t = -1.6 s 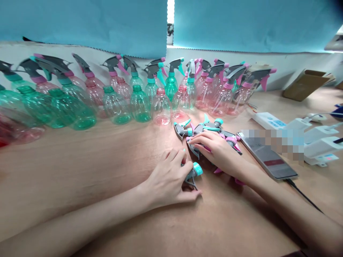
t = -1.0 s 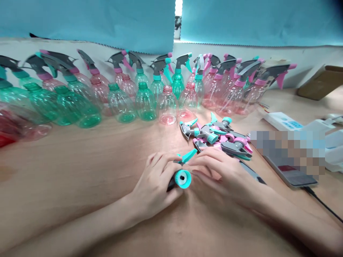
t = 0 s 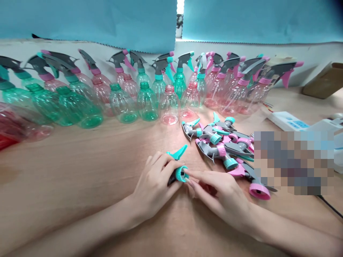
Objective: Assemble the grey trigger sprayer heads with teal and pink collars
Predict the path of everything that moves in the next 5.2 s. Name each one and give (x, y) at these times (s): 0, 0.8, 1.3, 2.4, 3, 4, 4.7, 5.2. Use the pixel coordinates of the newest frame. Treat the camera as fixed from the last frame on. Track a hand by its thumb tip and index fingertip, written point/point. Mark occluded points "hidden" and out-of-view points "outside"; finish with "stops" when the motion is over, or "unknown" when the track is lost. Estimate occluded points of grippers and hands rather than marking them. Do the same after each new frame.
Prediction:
right hand: (194, 184)/(183, 173) (187, 191)/(181, 176) (186, 192)/(183, 176) (186, 185)/(184, 188) (193, 186)/(190, 187) (192, 187)/(189, 189) (192, 185)/(188, 181) (191, 184)/(184, 179)

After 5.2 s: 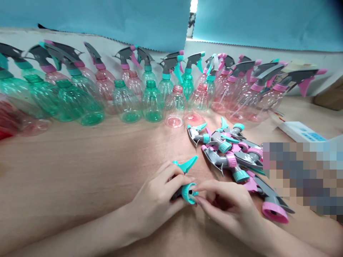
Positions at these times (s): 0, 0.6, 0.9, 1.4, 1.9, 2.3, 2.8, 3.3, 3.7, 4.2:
grey sprayer head with teal collar: (183, 189) (184, 187) (185, 188) (185, 185) (186, 186) (187, 185) (188, 187) (174, 172) (115, 165) (109, 163)
left hand: (191, 194)/(198, 184) (192, 193)/(199, 183) (193, 194)/(199, 182) (193, 193)/(202, 180) (193, 195)/(204, 183) (195, 195)/(203, 179) (194, 196)/(206, 180) (174, 178)/(179, 170) (121, 173)/(122, 159) (153, 172)/(155, 162)
right hand: (199, 199)/(192, 193) (200, 196)/(193, 190) (198, 197)/(191, 191) (202, 194)/(195, 188) (200, 197)/(193, 190) (202, 195)/(196, 187) (204, 196)/(197, 194) (202, 198)/(191, 185) (202, 206)/(190, 198) (209, 198)/(199, 193)

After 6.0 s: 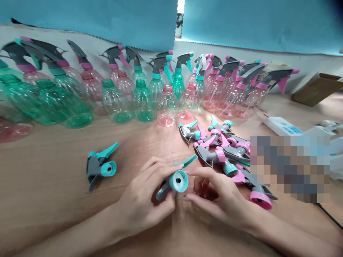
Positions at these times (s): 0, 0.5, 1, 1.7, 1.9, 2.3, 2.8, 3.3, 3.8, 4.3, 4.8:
grey sprayer head with teal collar: (174, 182) (171, 182) (170, 184) (165, 175) (164, 174) (164, 175) (163, 175) (166, 176) (175, 186) (173, 182) (174, 180)
white ring gasket: (179, 181) (179, 181) (179, 181) (179, 181) (179, 181) (179, 181) (179, 181) (179, 181) (183, 187) (180, 183) (181, 185)
left hand: (169, 187)/(185, 172) (173, 184)/(178, 169) (173, 187)/(180, 175) (163, 176)/(171, 167) (168, 175)/(171, 163) (169, 178)/(172, 167) (166, 177)/(168, 167) (170, 179)/(173, 166) (172, 187)/(185, 172) (169, 184)/(183, 172) (168, 182)/(183, 169)
right hand: (189, 199)/(186, 175) (194, 205)/(192, 189) (194, 196)/(180, 184) (176, 184)/(169, 177) (183, 180)/(172, 170) (182, 185)/(170, 173) (177, 180)/(166, 171) (183, 176)/(176, 177) (194, 183)/(197, 192) (187, 192)/(182, 177) (195, 193)/(183, 190)

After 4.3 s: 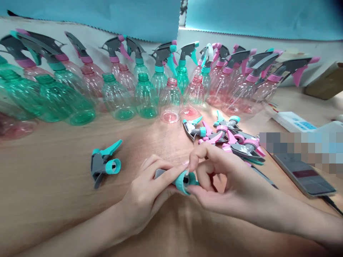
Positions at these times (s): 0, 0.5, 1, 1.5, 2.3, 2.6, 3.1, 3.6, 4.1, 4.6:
grey sprayer head with teal collar: (180, 181) (181, 179) (179, 177) (179, 175) (179, 173) (176, 170) (175, 170) (176, 173) (177, 173) (178, 177)
white ring gasket: (187, 182) (188, 184) (188, 179) (189, 173) (202, 140) (186, 158) (180, 169) (182, 171) (182, 172) (183, 176)
left hand: (175, 183)/(190, 170) (175, 181)/(190, 167) (176, 182)/(188, 162) (179, 180)/(187, 159) (176, 178)/(183, 159) (176, 176)/(179, 159) (174, 177)/(179, 160) (175, 179)/(180, 163) (177, 180)/(181, 165) (178, 184)/(185, 170)
right hand: (195, 192)/(190, 177) (203, 192)/(192, 191) (198, 179)/(190, 181) (200, 185)/(190, 179) (213, 146)/(207, 151) (197, 160)/(196, 170) (192, 165)/(185, 167) (195, 170)/(188, 173) (194, 174)/(189, 176) (190, 177)/(186, 180)

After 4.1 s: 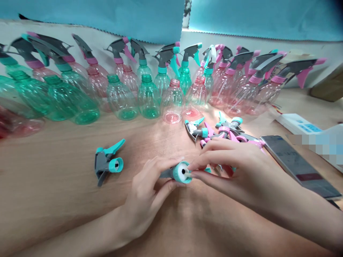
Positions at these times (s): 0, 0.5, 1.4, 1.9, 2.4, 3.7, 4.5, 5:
grey sprayer head with teal collar: (178, 173) (179, 177) (182, 177) (181, 180) (181, 177) (100, 156) (100, 151) (100, 151)
grey sprayer head with pink collar: (210, 153) (210, 153) (210, 153) (210, 153) (210, 153) (210, 153) (225, 158) (209, 167)
white ring gasket: (183, 172) (185, 175) (186, 177) (185, 180) (184, 175) (105, 151) stops
left hand: (178, 179)/(183, 165) (179, 184)/(186, 170) (180, 182)/(189, 168) (179, 182)/(191, 169) (177, 180)/(191, 158) (90, 160)/(105, 144) (226, 171)/(226, 149) (215, 175)/(219, 163)
right hand: (195, 174)/(190, 176) (191, 177)/(188, 180) (195, 175)/(192, 177) (193, 181)/(186, 182) (198, 177)/(193, 187) (190, 208)/(177, 198) (254, 181)/(244, 174) (232, 180)/(234, 143)

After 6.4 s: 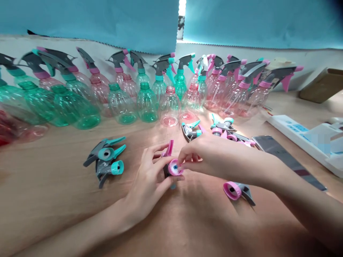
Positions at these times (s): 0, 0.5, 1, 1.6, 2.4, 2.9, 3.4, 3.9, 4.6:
grey sprayer head with pink collar: (172, 166) (172, 168) (170, 166) (164, 166) (165, 164) (161, 160) (164, 158) (166, 160) (167, 162)
white ring gasket: (175, 168) (176, 171) hidden hidden hidden hidden (175, 138) (171, 160) (173, 162)
left hand: (177, 174)/(180, 163) (174, 173)/(180, 171) (168, 172)/(173, 175) (169, 170)/(171, 173) (169, 169)/(172, 171) (166, 164)/(171, 161) (176, 166)/(173, 157) (175, 166)/(175, 157) (173, 168)/(175, 160)
right hand: (185, 165)/(189, 173) (181, 172)/(186, 172) (180, 173)/(182, 171) (185, 175)/(177, 179) (180, 166)/(173, 166) (180, 164)/(171, 167) (190, 140)/(192, 139) (182, 154)/(185, 155) (181, 159)/(176, 157)

